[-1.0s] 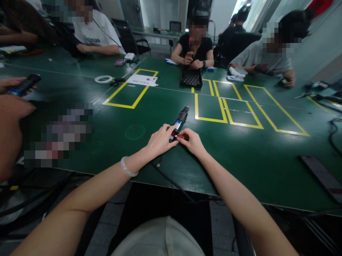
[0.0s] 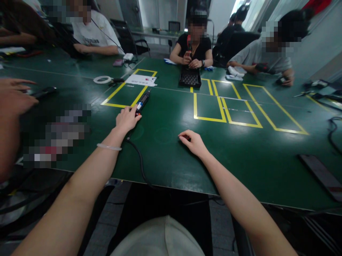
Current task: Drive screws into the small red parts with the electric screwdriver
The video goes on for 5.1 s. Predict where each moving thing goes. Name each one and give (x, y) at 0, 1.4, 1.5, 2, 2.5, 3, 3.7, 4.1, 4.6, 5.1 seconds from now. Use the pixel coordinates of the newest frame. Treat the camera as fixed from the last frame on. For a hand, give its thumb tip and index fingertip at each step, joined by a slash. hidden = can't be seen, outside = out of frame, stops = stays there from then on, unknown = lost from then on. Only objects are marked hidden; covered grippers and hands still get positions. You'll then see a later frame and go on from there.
black electric screwdriver: (142, 102) (138, 104) (138, 104) (138, 104) (138, 104) (139, 102) (170, 118) (180, 124) (180, 124) (161, 110)
small red part: hidden (176, 135) (177, 134) (178, 133) (179, 133) (178, 133) (178, 134) (178, 138) (176, 137) (162, 127)
left hand: (142, 116)/(138, 106) (176, 134)/(181, 128) (176, 136)/(182, 130) (179, 135)/(179, 134) (177, 134)/(178, 132) (141, 116)/(135, 109) (170, 134)/(168, 120) (179, 144)/(179, 127) (177, 139)/(178, 125) (161, 124)/(158, 114)

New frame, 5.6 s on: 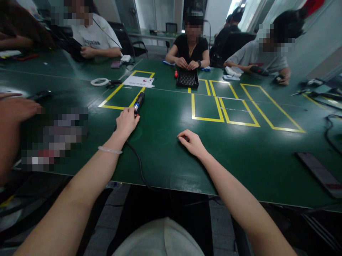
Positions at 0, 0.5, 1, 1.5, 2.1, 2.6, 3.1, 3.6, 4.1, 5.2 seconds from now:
black electric screwdriver: (139, 103) (138, 102) (137, 106) (137, 106) (137, 106) (137, 105) (151, 112) (178, 124) (179, 125) (137, 103)
small red part: (147, 118) (136, 109) (175, 138) (177, 136) (175, 135) (176, 134) (175, 135) (174, 136) (172, 138) hidden
left hand: (139, 117)/(135, 110) (138, 111)/(136, 108) (176, 139)/(181, 129) (176, 140)/(179, 135) (176, 138)/(177, 135) (140, 118)/(133, 107) (153, 127)/(149, 114) (173, 142)/(175, 126) (176, 142)/(177, 127) (137, 117)/(131, 108)
right hand: (179, 138)/(178, 139) (179, 138)/(177, 139) (175, 143)/(172, 139) (178, 134)/(178, 140) (176, 138)/(178, 135) (177, 137)/(179, 135) (178, 136)/(178, 135) (176, 139)/(178, 138) (177, 140)/(176, 140) (180, 137)/(178, 139)

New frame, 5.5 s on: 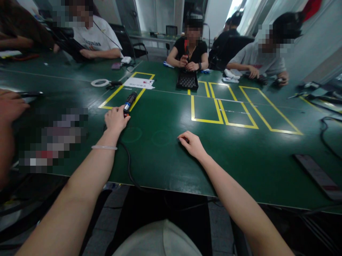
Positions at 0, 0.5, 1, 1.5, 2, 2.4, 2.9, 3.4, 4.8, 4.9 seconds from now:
black electric screwdriver: (129, 103) (128, 102) (127, 106) (127, 106) (127, 106) (127, 106) (128, 105) (145, 111) (180, 126) (180, 126)
small red part: hidden (123, 111) (176, 140) (179, 137) (176, 134) (177, 135) (177, 136) (176, 136) (171, 140) (171, 139)
left hand: (130, 117)/(125, 108) (127, 111)/(124, 109) (178, 139)/(182, 132) (178, 141)/(179, 136) (176, 137)/(177, 134) (161, 124)/(160, 119) (132, 117)/(125, 110) (147, 126)/(143, 114) (176, 141)/(176, 128) (175, 140)/(175, 127)

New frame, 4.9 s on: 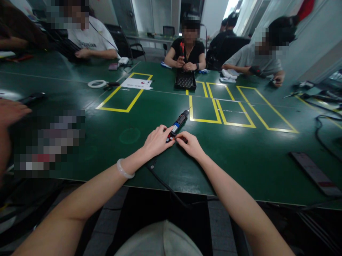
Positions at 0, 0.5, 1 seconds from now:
black electric screwdriver: (178, 126) (141, 108) (127, 104)
left hand: (174, 140)/(174, 127) (140, 122)/(135, 112) (126, 117)/(122, 112)

